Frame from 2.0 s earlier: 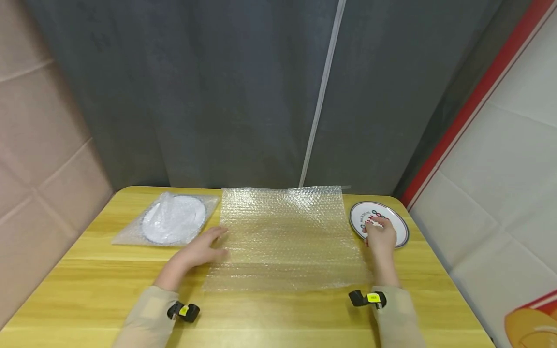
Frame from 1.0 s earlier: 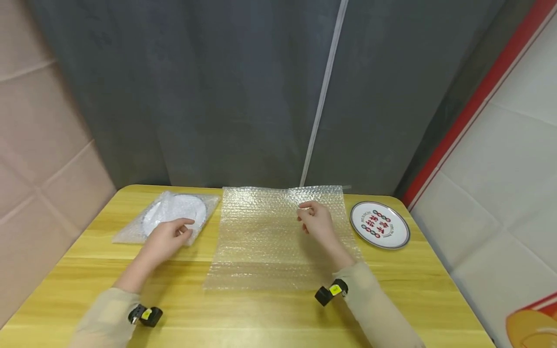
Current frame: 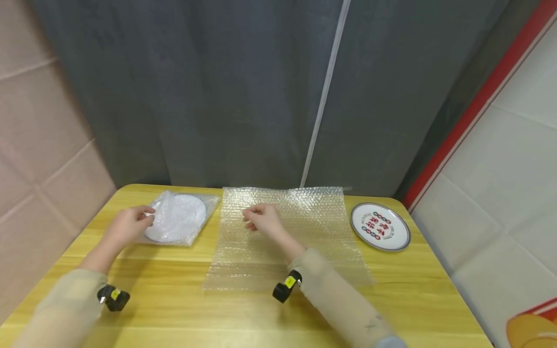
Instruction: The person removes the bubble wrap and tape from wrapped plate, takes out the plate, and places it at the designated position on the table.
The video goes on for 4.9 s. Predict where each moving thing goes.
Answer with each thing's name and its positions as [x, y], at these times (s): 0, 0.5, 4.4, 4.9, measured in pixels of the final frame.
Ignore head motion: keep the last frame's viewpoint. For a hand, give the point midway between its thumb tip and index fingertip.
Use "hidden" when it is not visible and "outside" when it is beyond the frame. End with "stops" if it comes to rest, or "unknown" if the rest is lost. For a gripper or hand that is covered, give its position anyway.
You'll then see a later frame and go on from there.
white blue-rimmed plate with flower outline: [176, 218] [176, 218] [176, 219] [189, 214]
clear bubble wrap sheet: [173, 219] [173, 219] [173, 222] [185, 217]
left hand: [151, 216] [141, 209] [140, 219] [151, 215]
right hand: [242, 214] [223, 219] [203, 228] [217, 223]

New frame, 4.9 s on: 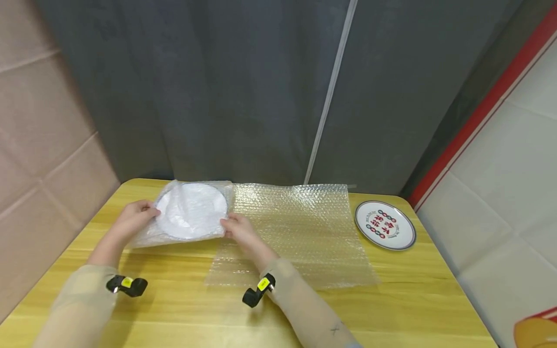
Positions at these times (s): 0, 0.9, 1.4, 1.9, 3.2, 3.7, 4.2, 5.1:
white blue-rimmed plate with flower outline: [191, 211] [211, 212] [225, 214] [244, 217] [283, 224] [286, 226] [288, 229] [288, 233]
clear bubble wrap sheet: [188, 214] [207, 215] [222, 217] [240, 220] [280, 226] [284, 228] [286, 231] [286, 234]
left hand: [154, 211] [175, 214] [190, 215] [210, 219] [255, 226] [259, 230] stops
right hand: [220, 220] [242, 220] [257, 221] [275, 225] [313, 235] [316, 237] [318, 238] [317, 243]

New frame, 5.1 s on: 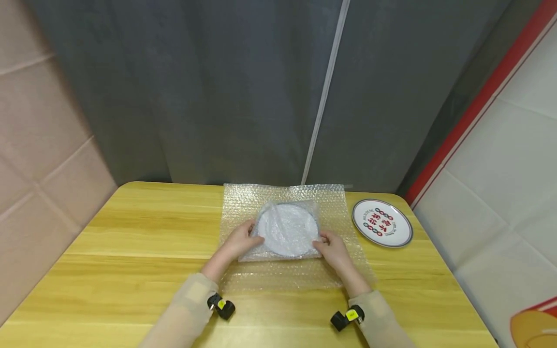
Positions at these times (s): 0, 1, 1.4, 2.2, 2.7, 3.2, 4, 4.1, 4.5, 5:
left hand: [260, 231] [260, 232] [259, 232] [259, 232] [259, 233] [259, 233] [265, 236] [266, 236] [269, 231] [275, 213]
right hand: [317, 240] [306, 245] [295, 254] [293, 257] [294, 258] [296, 258] [303, 247] [305, 244] [313, 237] [316, 235]

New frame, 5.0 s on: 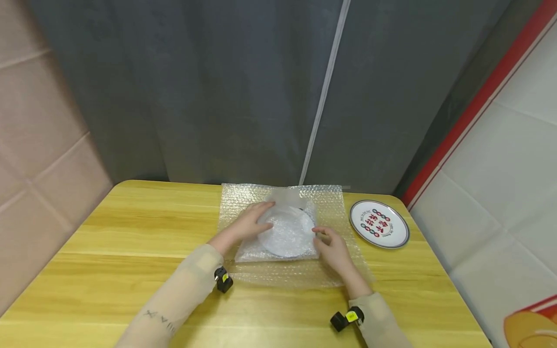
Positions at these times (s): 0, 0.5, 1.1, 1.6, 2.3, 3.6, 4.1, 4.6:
left hand: [273, 214] [274, 210] [273, 215] [269, 232] [258, 233] [223, 223] [212, 220] [206, 219]
right hand: [314, 236] [313, 237] [314, 238] [314, 237] [315, 233] [312, 254] [311, 265] [325, 257]

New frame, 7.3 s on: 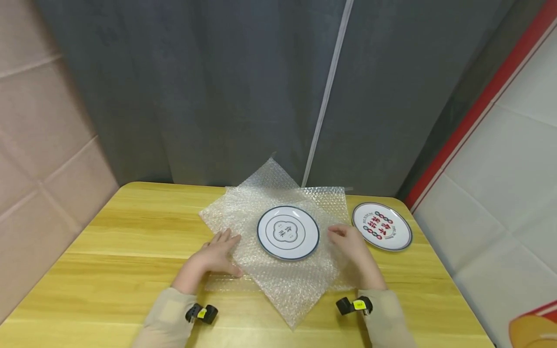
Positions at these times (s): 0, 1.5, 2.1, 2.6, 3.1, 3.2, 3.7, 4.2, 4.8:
white blue-rimmed plate with flower outline: [287, 233] [288, 233] [289, 233] [291, 231] [300, 225] [304, 223] [322, 215] [340, 213] [358, 213]
right hand: [330, 233] [315, 240] [316, 243] [318, 241] [327, 236] [331, 234] [350, 231] [366, 231] [382, 234]

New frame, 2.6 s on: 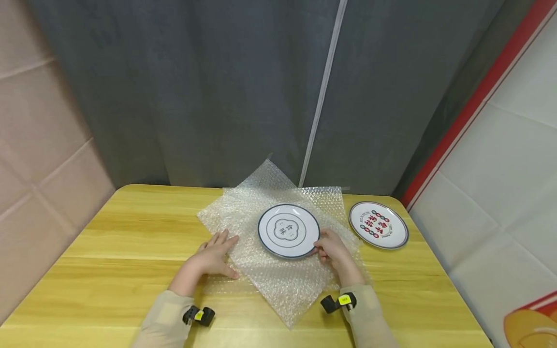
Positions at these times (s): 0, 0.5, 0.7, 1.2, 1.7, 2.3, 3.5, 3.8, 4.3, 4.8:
white blue-rimmed plate with flower outline: [289, 231] [297, 225] [302, 223] [320, 215] [337, 213] [355, 213] [378, 218] stops
right hand: [316, 241] [324, 236] [328, 234] [347, 230] [363, 230] [379, 233] [401, 242] [402, 243] stops

